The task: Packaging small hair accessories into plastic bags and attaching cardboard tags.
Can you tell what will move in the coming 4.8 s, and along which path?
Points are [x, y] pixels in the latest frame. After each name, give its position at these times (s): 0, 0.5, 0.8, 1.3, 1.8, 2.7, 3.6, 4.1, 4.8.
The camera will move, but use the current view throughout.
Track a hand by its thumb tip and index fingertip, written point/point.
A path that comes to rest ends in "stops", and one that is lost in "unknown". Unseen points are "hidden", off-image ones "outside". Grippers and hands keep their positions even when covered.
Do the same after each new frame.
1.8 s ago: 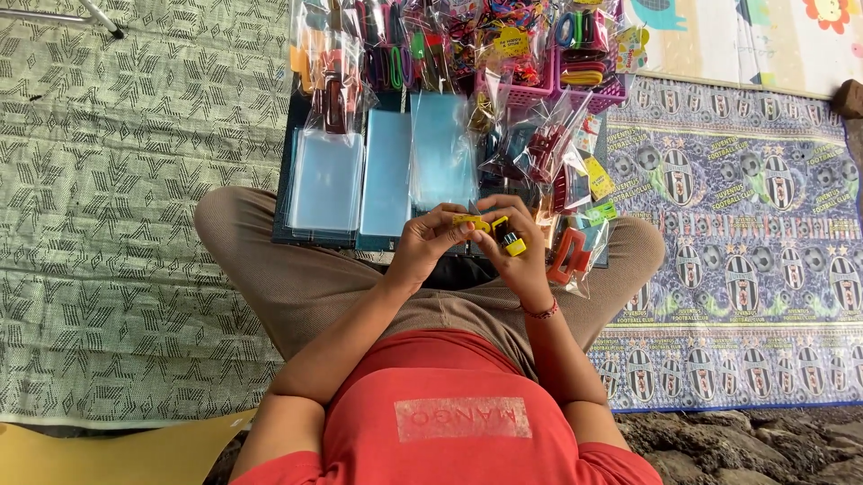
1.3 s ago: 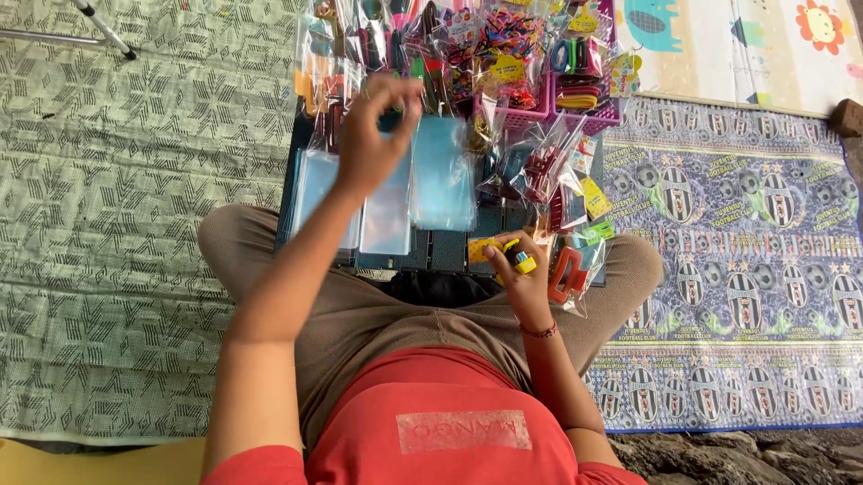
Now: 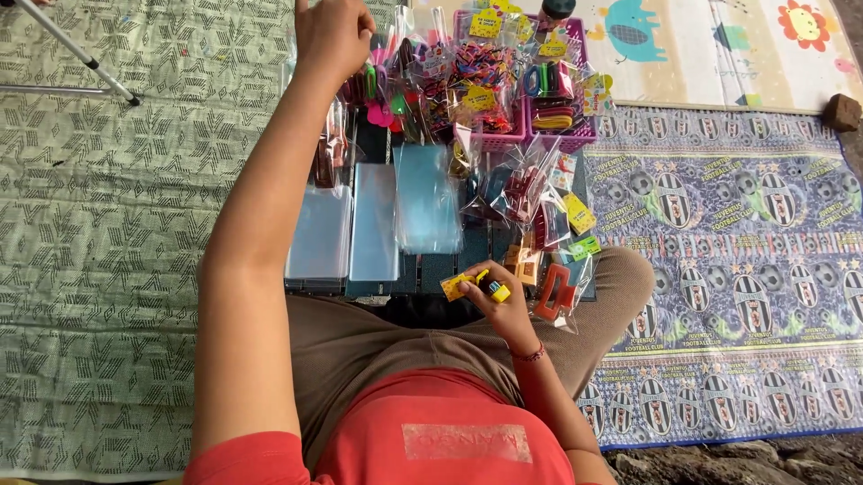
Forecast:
yellow stapler: [494, 286] [434, 232] [470, 239] [503, 264] [505, 275] [496, 272] [487, 276] [493, 264] [490, 255]
yellow cardboard tag: [454, 286] [415, 229] [404, 229] stops
bag of green, purple and brown hair clips: [367, 84] [385, 148] [400, 204] [435, 271] [435, 274] [436, 271] [437, 265] [429, 284] [428, 267]
right hand: [460, 286]/[463, 278] [424, 232]/[424, 213] [442, 228]/[444, 211] [463, 249]/[472, 242] [470, 252]/[479, 245] [459, 260]/[461, 243] [459, 259]/[457, 254] [458, 256]/[460, 251] [451, 248]/[460, 233]

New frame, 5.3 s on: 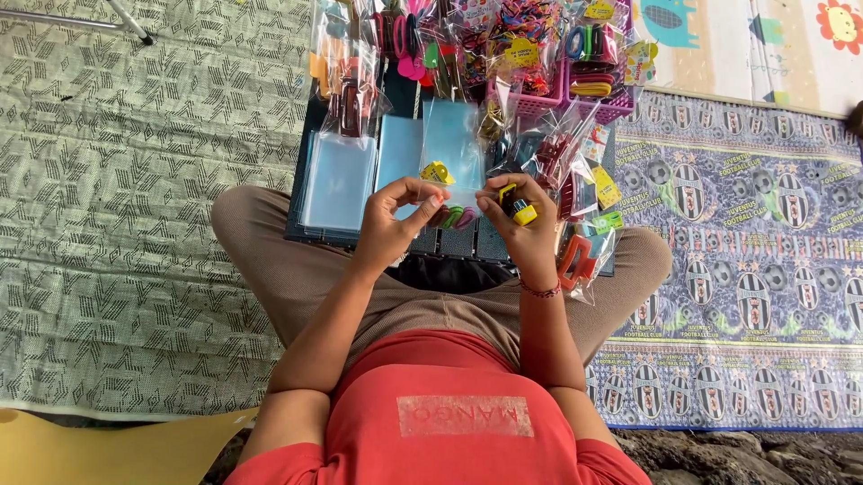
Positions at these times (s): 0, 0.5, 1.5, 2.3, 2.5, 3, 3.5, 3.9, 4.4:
yellow stapler: [518, 206] [460, 182] [487, 203] [496, 207] [507, 205] [500, 194] [523, 201] [523, 207] [489, 205]
yellow cardboard tag: [436, 172] [436, 176] [449, 205] [459, 203] [469, 198] [474, 187] [480, 186] [467, 200] [459, 192]
bag of green, purple and brown hair clips: [453, 214] [390, 202] [435, 231] [442, 228] [444, 228] [415, 208] [426, 216] [444, 224] [446, 217]
left hand: [442, 197]/[442, 194] [378, 178]/[376, 177] [431, 203]/[434, 202] [438, 204]/[440, 202] [437, 204]/[441, 203] [403, 185]/[406, 182] [415, 192]/[419, 190] [439, 205]/[444, 202] [443, 203]/[450, 201]
right hand: [480, 196]/[492, 182] [439, 183]/[453, 169] [455, 205]/[457, 189] [463, 202]/[478, 167] [474, 196]/[491, 165] [481, 186]/[489, 161] [489, 181]/[499, 163] [488, 187]/[494, 171] [458, 196]/[463, 176]

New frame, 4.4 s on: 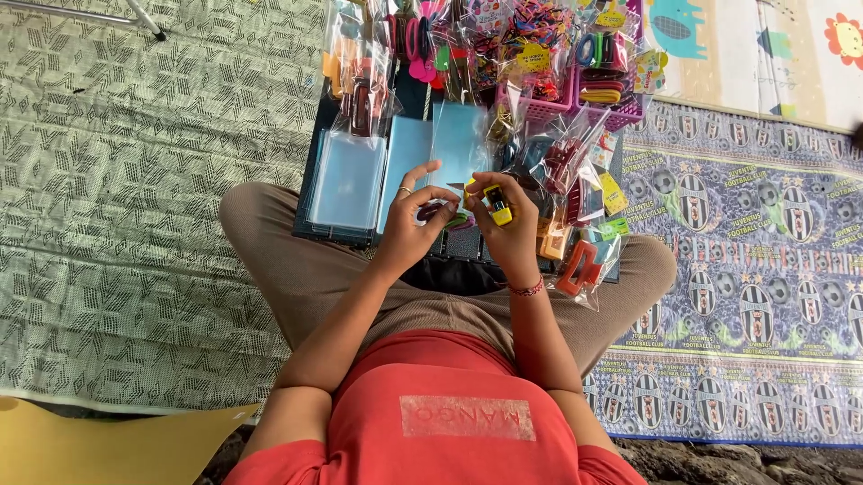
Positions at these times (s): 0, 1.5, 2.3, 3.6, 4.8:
yellow stapler: [498, 206] [511, 208] [521, 207] [527, 206] [521, 217]
bag of green, purple and brown hair clips: [454, 217] [461, 227] [462, 227] [470, 227] [465, 232]
left hand: [452, 203]/[459, 201] [458, 206]/[463, 202] [456, 202]/[450, 186] [454, 200]/[457, 199] [458, 201]/[465, 205]
right hand: [467, 196]/[473, 177] [474, 210]/[501, 158] [483, 206]/[508, 163] [489, 200]/[517, 161] [489, 210]/[494, 187]

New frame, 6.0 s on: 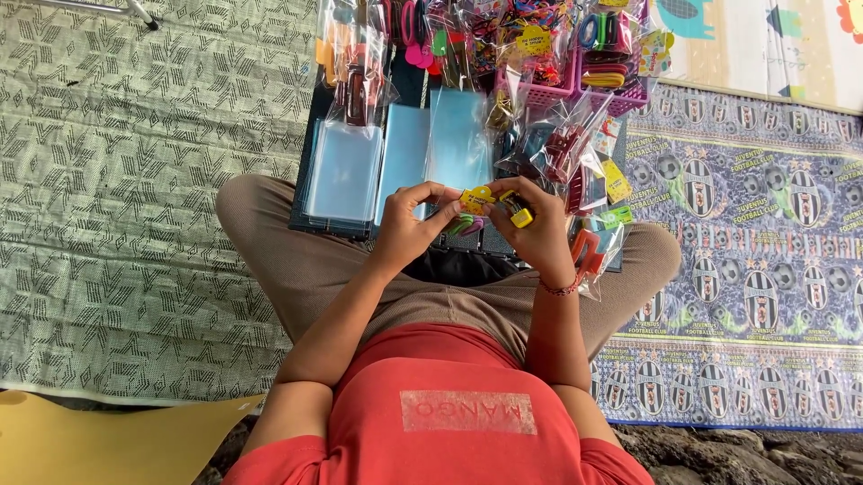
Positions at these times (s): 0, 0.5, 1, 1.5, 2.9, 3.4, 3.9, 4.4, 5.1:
yellow stapler: [516, 210] [529, 200] [474, 209] [534, 194] [482, 227] [478, 227] [472, 236] [511, 210] [681, 103]
yellow cardboard tag: [476, 201] [468, 197] [466, 206] [456, 188] [469, 211] [469, 214] [467, 207] [465, 200] [634, 59]
bag of green, purple and brown hair clips: [464, 222] [455, 222] [456, 223] [442, 216] [440, 220] [439, 226] [445, 236] [445, 235] [580, 96]
left hand: [463, 203]/[461, 201] [455, 199]/[453, 198] [460, 202]/[463, 199] [442, 191]/[441, 187] [453, 212]/[456, 211] [471, 246]/[460, 206] [475, 253]/[463, 227] [452, 205]/[461, 202] [432, 203]/[431, 174]
right hand: [487, 210]/[488, 188] [508, 196]/[502, 175] [474, 189]/[483, 204] [601, 156]/[525, 158] [465, 240]/[472, 206] [468, 243]/[468, 215] [470, 248]/[473, 226] [495, 220]/[495, 191] [627, 90]/[662, 74]

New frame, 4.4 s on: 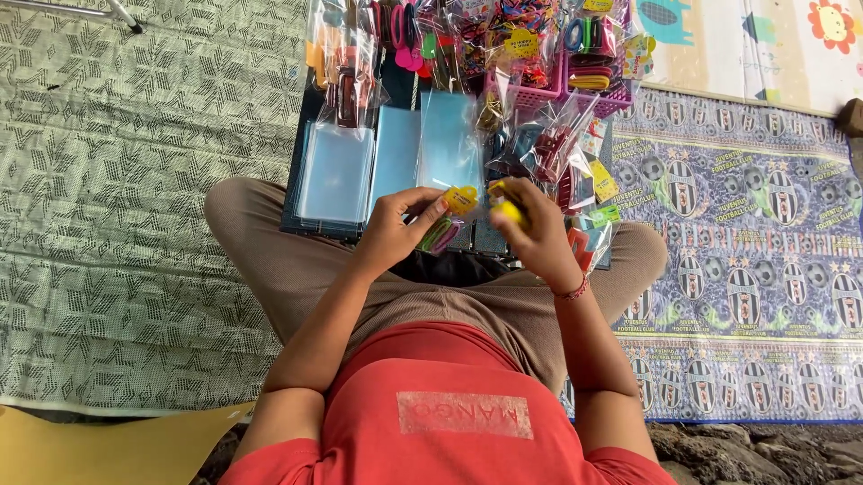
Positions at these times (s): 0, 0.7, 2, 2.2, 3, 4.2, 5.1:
yellow stapler: [506, 209] [670, 103] [552, 181] [496, 235] [476, 235] [476, 237] [437, 172]
yellow cardboard tag: [460, 199] [625, 61] [621, 3] stops
bag of green, purple and brown hair clips: [440, 234] [572, 96] [594, 36] stops
bag of pink and dark hair clips: hidden hidden hidden hidden hidden outside [400, 151]
left hand: [447, 204]/[456, 201] [427, 203]/[426, 174] [432, 208]/[438, 191] [431, 205]/[436, 191] outside outside [389, 145]/[374, 110]
right hand: [490, 219]/[490, 190] [618, 91]/[652, 75] [529, 183]/[529, 178] [476, 242]/[471, 230] [461, 234]/[464, 215] [455, 240]/[464, 220] [421, 185]/[436, 146]

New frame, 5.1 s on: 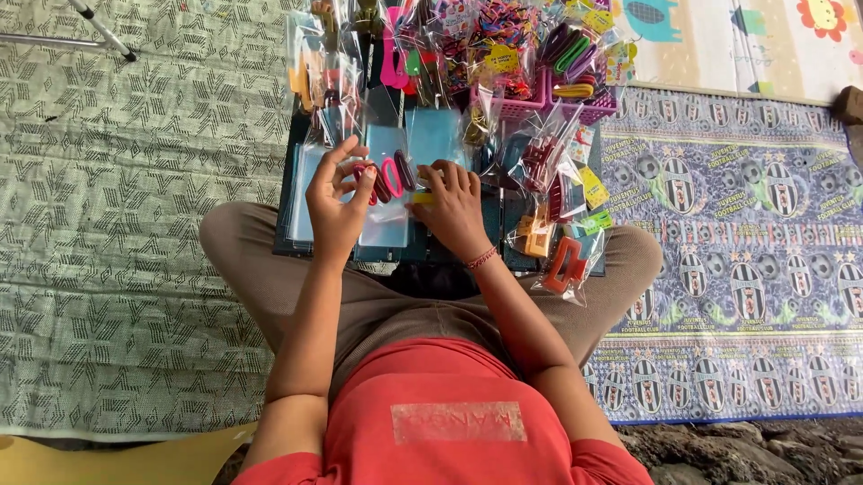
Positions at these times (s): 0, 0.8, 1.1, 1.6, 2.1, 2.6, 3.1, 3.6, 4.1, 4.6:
yellow stapler: [422, 193] [449, 193] stops
bag of pink and dark hair clips: [383, 176] [385, 198] [400, 205] [410, 212] [459, 245] [456, 246] [463, 231] [457, 247] [459, 251] [444, 240]
left hand: [372, 171]/[355, 139] [377, 192]/[374, 171] [392, 200]/[392, 179] [402, 205]/[403, 187] [454, 232]/[454, 196] [442, 224]/[446, 198] [443, 226]/[449, 213] [443, 222]/[450, 214] [448, 229]/[455, 225] [428, 224]/[431, 219]
right hand: [409, 206]/[420, 167] [614, 186]/[616, 178] [620, 175]/[635, 152] [668, 189]/[694, 168] [489, 209]/[509, 181] [484, 218]/[487, 192] [489, 223]/[485, 207] [491, 224]/[483, 219] [489, 226]/[476, 224] [625, 170]/[626, 164]

